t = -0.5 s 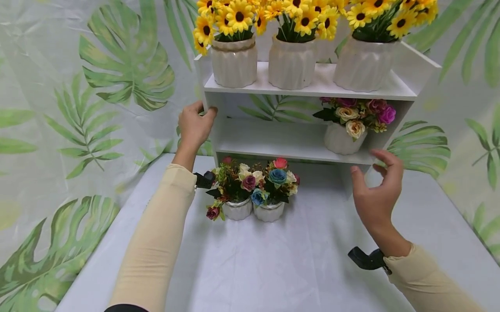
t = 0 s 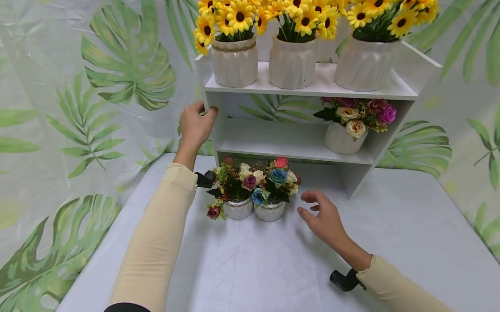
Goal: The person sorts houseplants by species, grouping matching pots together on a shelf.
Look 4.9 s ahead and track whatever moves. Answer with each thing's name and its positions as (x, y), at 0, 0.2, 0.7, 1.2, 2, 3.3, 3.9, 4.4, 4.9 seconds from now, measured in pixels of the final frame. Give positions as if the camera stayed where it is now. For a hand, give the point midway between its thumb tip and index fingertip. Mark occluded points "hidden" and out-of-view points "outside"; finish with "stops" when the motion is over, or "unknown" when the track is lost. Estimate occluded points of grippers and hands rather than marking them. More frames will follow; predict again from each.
white pot of blue roses: (273, 192) (273, 192) (273, 192) (273, 191) (274, 191) (303, 141) (295, 124) stops
right hand: (303, 202) (294, 205) (280, 200) (272, 196) (272, 196) (299, 151) (294, 128) (298, 125) (297, 122)

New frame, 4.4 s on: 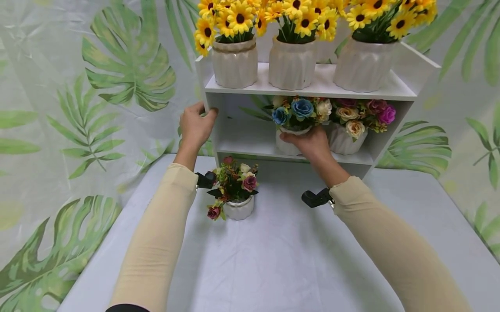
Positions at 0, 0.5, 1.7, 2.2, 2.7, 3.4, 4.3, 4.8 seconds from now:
white pot of mauve roses: (237, 191) (237, 191) (237, 191) (237, 191) (236, 190) (237, 190) (263, 147) (246, 125)
right hand: (298, 125) (297, 122) (290, 167) (258, 196) (238, 194) (242, 194) (266, 154) (253, 129)

